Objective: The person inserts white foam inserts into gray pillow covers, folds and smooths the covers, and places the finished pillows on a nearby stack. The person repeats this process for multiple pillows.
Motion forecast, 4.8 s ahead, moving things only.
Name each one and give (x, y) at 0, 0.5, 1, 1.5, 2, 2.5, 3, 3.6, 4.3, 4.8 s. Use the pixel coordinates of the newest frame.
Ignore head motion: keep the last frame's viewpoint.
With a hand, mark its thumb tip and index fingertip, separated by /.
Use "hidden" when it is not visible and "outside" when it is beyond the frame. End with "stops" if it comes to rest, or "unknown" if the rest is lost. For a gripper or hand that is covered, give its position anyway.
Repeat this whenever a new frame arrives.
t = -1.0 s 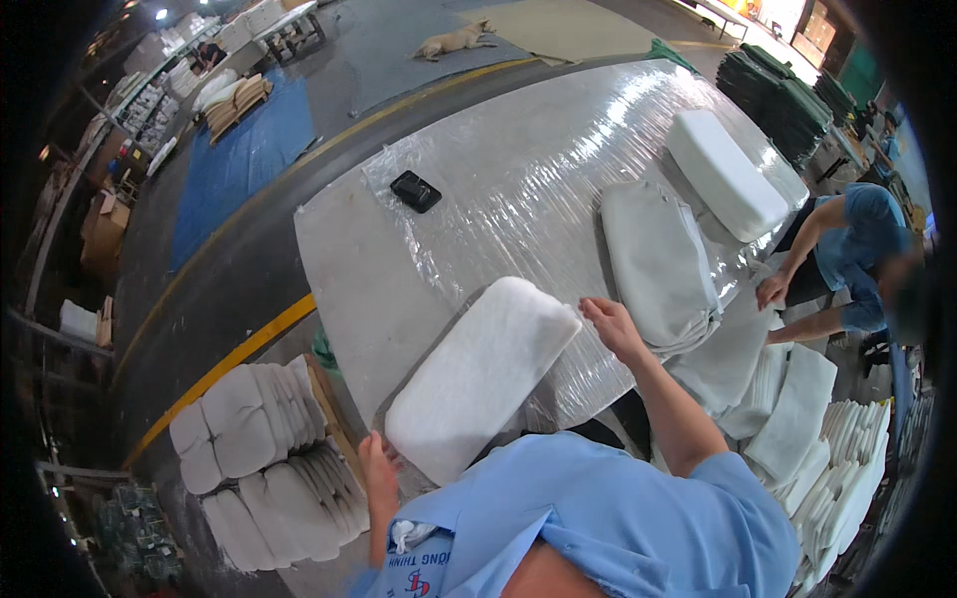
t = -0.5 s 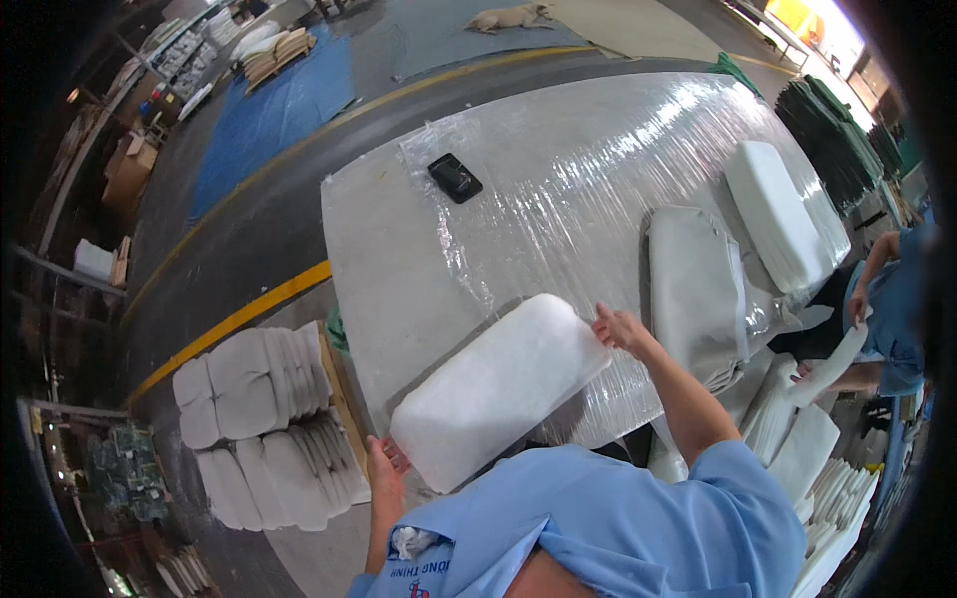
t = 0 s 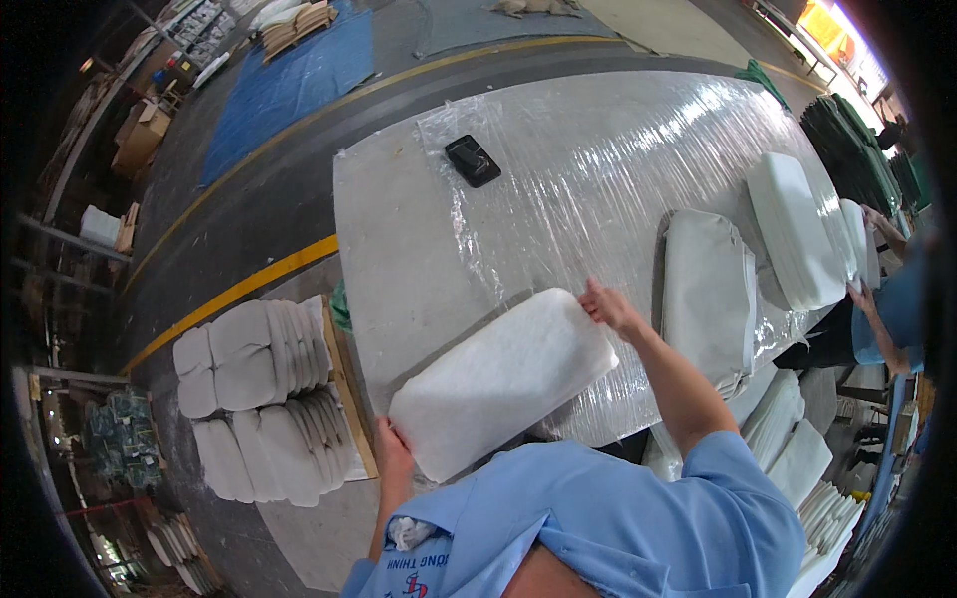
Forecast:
white foam insert: (502, 383) (501, 383) (493, 385) (493, 385) (493, 385) (502, 376) (499, 383) (482, 396) (533, 425) (528, 430)
left hand: (369, 414)/(391, 412) (372, 410)/(398, 408) (367, 435)/(396, 434) (379, 428)/(407, 431) (351, 400)/(375, 400) (363, 396)/(387, 397) (376, 398)/(402, 403) (358, 395)/(372, 393) (495, 434)/(489, 398) (498, 439)/(494, 400)
right hand: (584, 277)/(575, 307) (577, 273)/(565, 310) (603, 278)/(588, 312) (605, 301)/(591, 337) (592, 281)/(582, 312) (565, 281)/(563, 310) (577, 291)/(574, 311) (625, 325)/(589, 329) (633, 354)/(603, 363) (654, 337)/(672, 324)

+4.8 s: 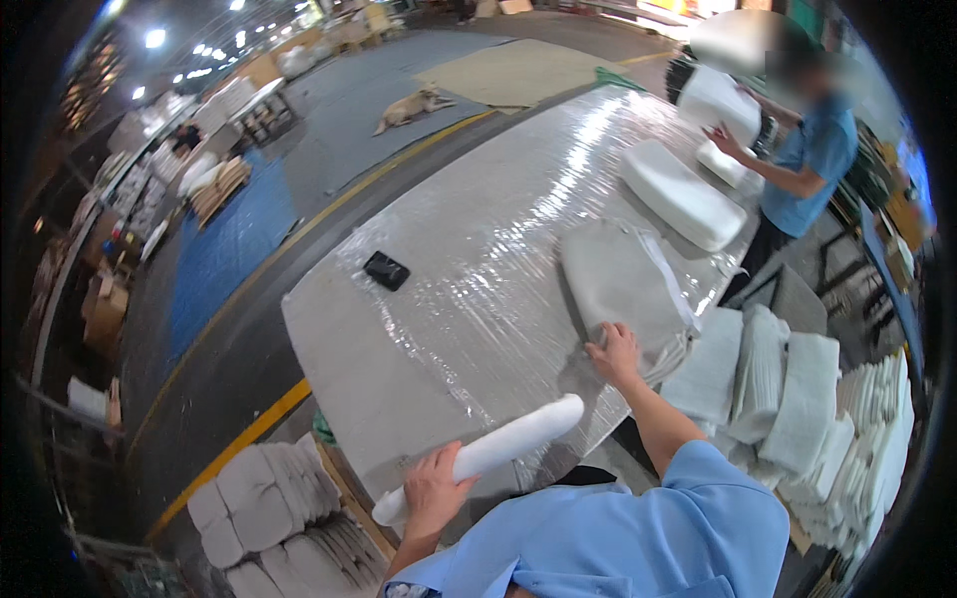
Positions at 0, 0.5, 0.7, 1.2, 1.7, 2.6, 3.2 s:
white foam insert: (486, 453) (469, 466) (471, 471) (492, 478) (470, 495) stops
gray pillow cover: (624, 293) (623, 288) (624, 281) (618, 295) (515, 362) (471, 383) (446, 377)
left hand: (478, 478)/(459, 445) (487, 479)/(469, 446) (490, 482)/(471, 452) (491, 499)/(476, 475) (440, 410)/(441, 388) (402, 408)/(398, 400) (434, 432)/(422, 413)
right hand: (592, 342)/(603, 323) (603, 331)/(603, 320) (607, 324)/(606, 319) (611, 269)/(609, 265) (581, 280)/(578, 286) (522, 326)/(512, 325) (497, 309)/(483, 304)

